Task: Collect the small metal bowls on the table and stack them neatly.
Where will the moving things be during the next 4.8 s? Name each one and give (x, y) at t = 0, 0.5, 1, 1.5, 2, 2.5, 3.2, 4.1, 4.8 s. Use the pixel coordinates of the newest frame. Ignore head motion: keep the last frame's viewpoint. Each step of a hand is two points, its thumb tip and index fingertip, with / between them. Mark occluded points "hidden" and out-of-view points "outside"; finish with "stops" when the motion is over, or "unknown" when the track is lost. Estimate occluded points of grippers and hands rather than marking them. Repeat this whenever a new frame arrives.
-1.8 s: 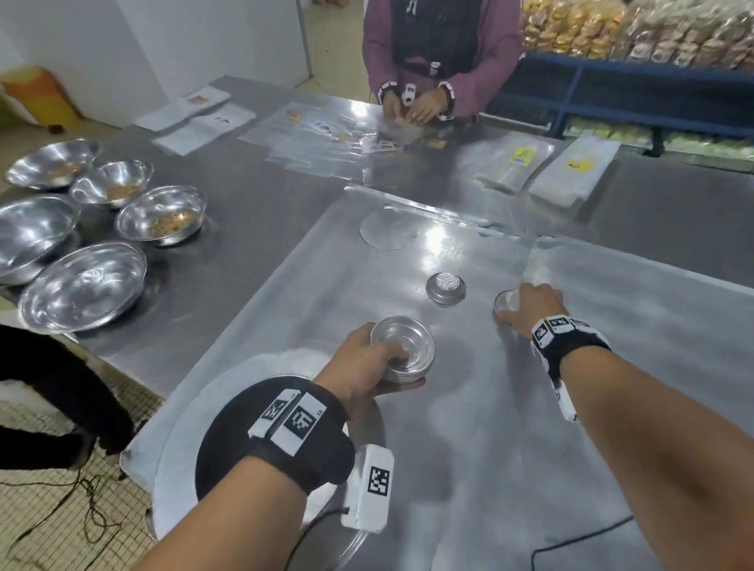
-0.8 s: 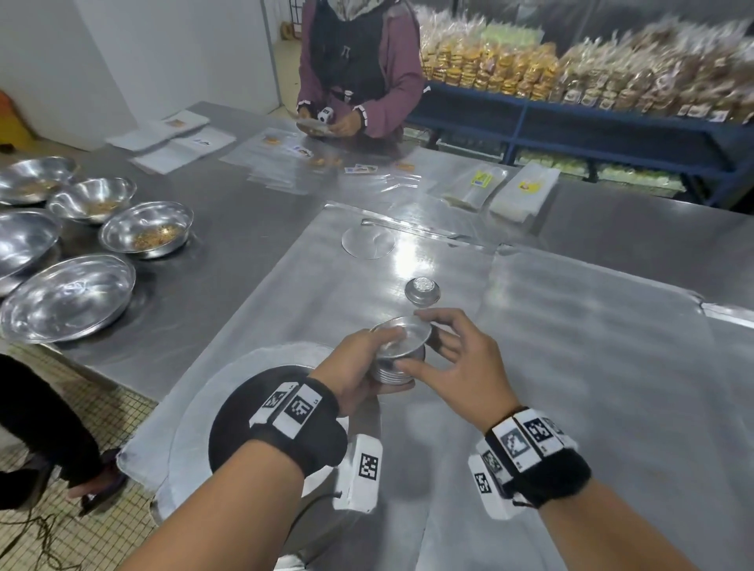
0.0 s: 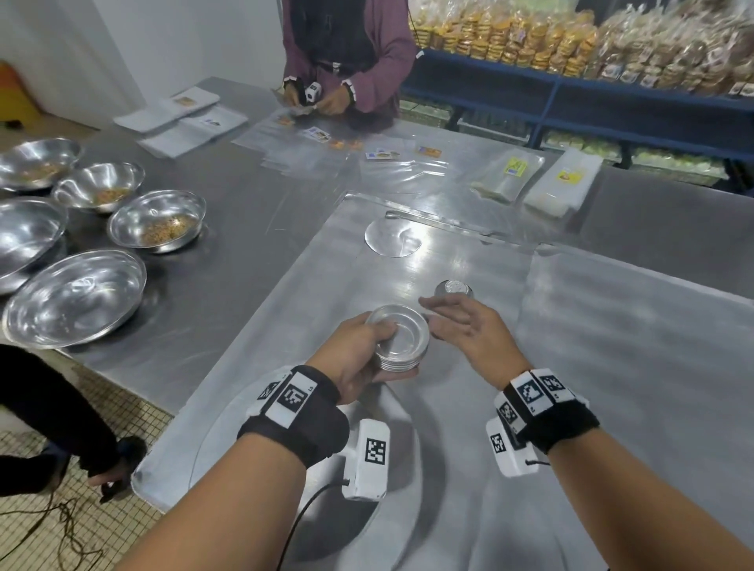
stack of small metal bowls: (398, 339) (383, 329) (383, 337) (459, 396) (606, 547) outside outside (729, 473) (697, 263)
small metal bowl: (454, 291) (449, 291) (447, 281) (478, 374) hidden hidden hidden hidden hidden
stack of small metal bowls: hidden hidden hidden outside outside outside outside outside (750, 282)
left hand: (396, 331)/(407, 324) (382, 326)/(390, 321) (384, 336)/(389, 329) (480, 373)/(487, 372) (602, 538)/(618, 521) outside outside (728, 488)/(717, 459) (690, 271)/(688, 261)
right hand: (426, 328)/(429, 309) (436, 297)/(458, 296) (433, 297)/(455, 258) (462, 412)/(510, 362) outside/(650, 518) outside outside outside outside

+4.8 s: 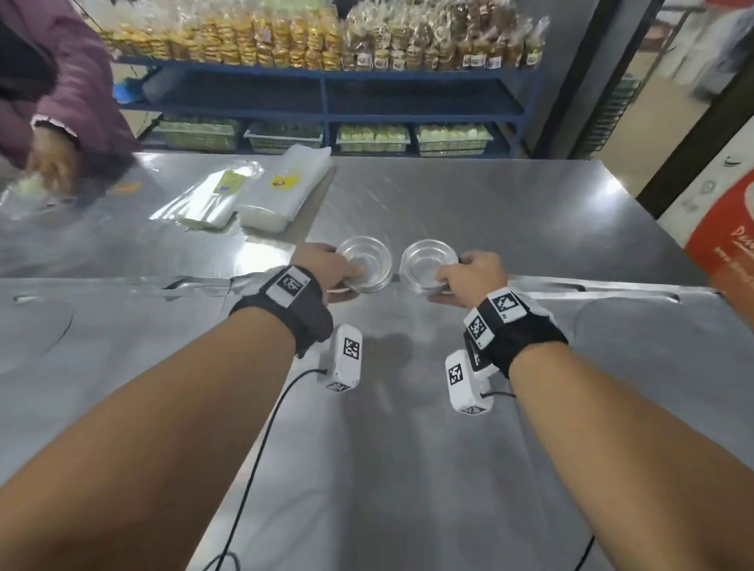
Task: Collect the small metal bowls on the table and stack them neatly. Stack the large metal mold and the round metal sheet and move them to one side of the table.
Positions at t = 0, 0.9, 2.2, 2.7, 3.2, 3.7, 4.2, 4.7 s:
stack of small metal bowls: (364, 264) (368, 249) stops
stack of small metal bowls: (429, 266) (409, 249) stops
large round metal mold: outside outside outside outside outside (181, 558) (399, 498) outside
left hand: (362, 274)/(357, 263) (370, 252)/(348, 251) outside outside unknown
right hand: (437, 281)/(440, 272) (405, 250)/(421, 252) outside outside outside outside outside unknown

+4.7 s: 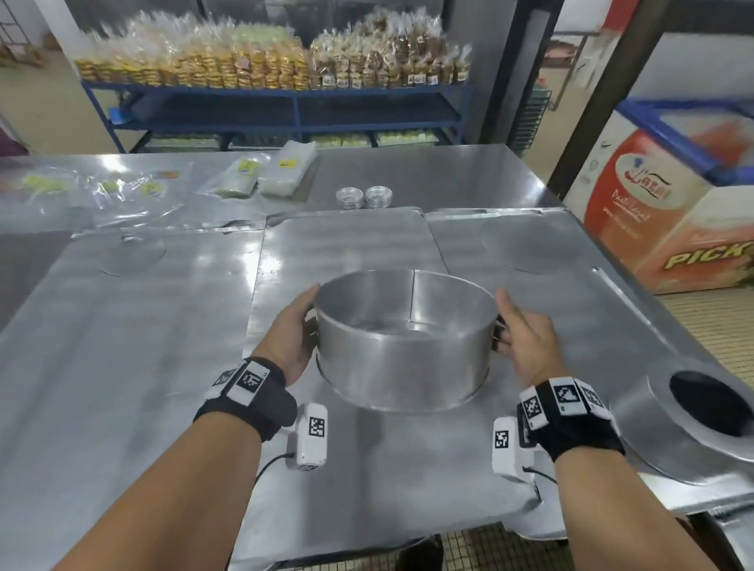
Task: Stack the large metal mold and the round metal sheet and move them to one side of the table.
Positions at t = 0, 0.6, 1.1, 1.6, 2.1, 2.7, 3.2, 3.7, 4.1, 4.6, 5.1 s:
large round metal mold: (404, 338) (399, 388) (400, 396) (387, 413) stops
large round metal sheet: (524, 245) (524, 245) (524, 245) (524, 245) (524, 245) (533, 236) (532, 190) (466, 225) (417, 323) (401, 368) (400, 376)
left hand: (319, 287)/(346, 294) (335, 363)/(337, 334) (341, 348)/(338, 349) (447, 264)/(440, 261) (510, 238)/(496, 227) (511, 255)/(488, 219) (501, 199)/(463, 177) (425, 198)/(390, 196) (370, 304)/(354, 261) (356, 336)/(339, 308) (356, 337)/(344, 310)
right hand: (495, 296)/(476, 307) (479, 380)/(477, 360) (479, 376)/(479, 363) (530, 301)/(531, 300) (554, 262)/(574, 256) (548, 256)/(583, 226) (562, 211)/(593, 175) (527, 218)/(550, 194) (486, 294)/(498, 290) (459, 341)/(475, 338) (466, 364)/(479, 357)

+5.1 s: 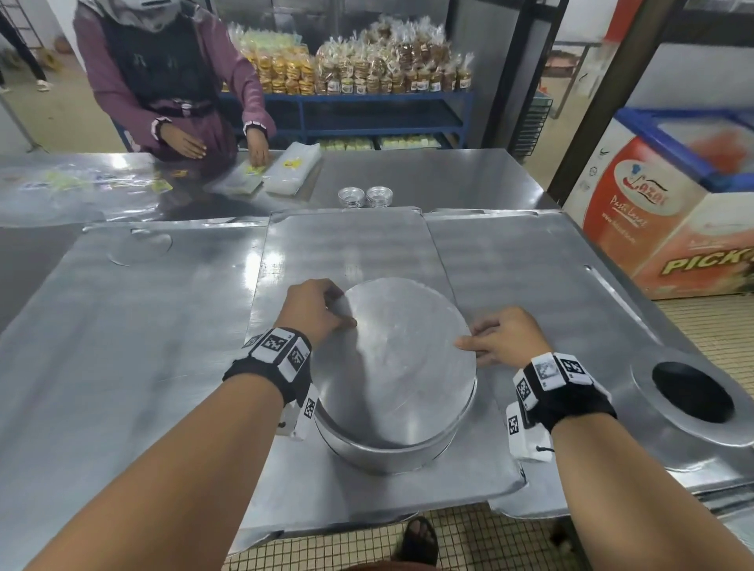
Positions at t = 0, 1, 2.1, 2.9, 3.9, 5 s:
large round metal mold: (389, 426) (392, 392) (405, 305) (463, 149) (434, 167) (431, 177)
large round metal sheet: (395, 360) (391, 379) (396, 318) (475, 146) (438, 170) (445, 167)
left hand: (353, 322)/(342, 298) (327, 320)/(349, 304) (314, 320)/(330, 318) (447, 203)/(443, 190) (424, 186)/(424, 184) (452, 174)/(442, 179)
right hand: (457, 350)/(470, 344) (446, 349)/(445, 328) (452, 357)/(457, 337) (495, 197)/(503, 180) (454, 190)/(454, 189) (469, 179)/(476, 182)

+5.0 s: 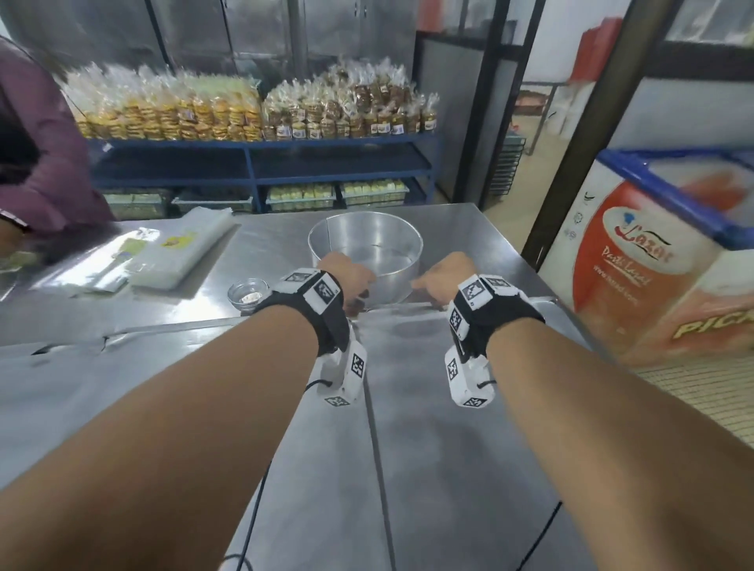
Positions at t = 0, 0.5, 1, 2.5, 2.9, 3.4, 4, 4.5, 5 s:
left hand: (378, 278)/(365, 280) (464, 466)/(437, 443) outside outside unknown
right hand: (406, 285)/(419, 287) (603, 478)/(619, 456) outside outside outside outside outside outside outside

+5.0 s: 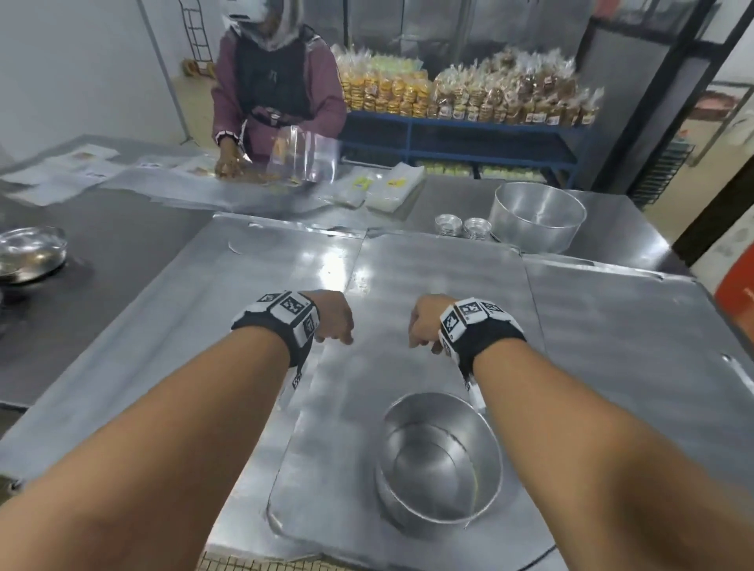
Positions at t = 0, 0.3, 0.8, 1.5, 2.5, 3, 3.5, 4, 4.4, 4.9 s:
smaller round metal mold: (438, 461) (438, 461) (438, 461) (438, 461) (438, 461) (438, 461) (438, 461) (438, 461) (429, 456) (448, 409)
small round metal sheet: (253, 241) (253, 241) (253, 241) (258, 231) (355, 227) (441, 358) (434, 451) (433, 463) (429, 468) (443, 413)
left hand: (357, 330)/(349, 324) (270, 267)/(272, 256) (250, 252)/(233, 233) (251, 246)/(239, 219) (340, 238)/(344, 195) (431, 334)/(417, 314) (425, 408)/(433, 397) (415, 424)/(433, 413) (400, 401)/(413, 390) (410, 363)/(398, 374)
right hand: (411, 346)/(415, 339) (332, 284)/(342, 275) (273, 249)/(286, 242) (271, 233)/(285, 226) (376, 224)/(386, 214) (474, 354)/(473, 334) (464, 429)/(457, 411) (455, 449)/(443, 426) (475, 440)/(473, 413) (490, 386)/(493, 384)

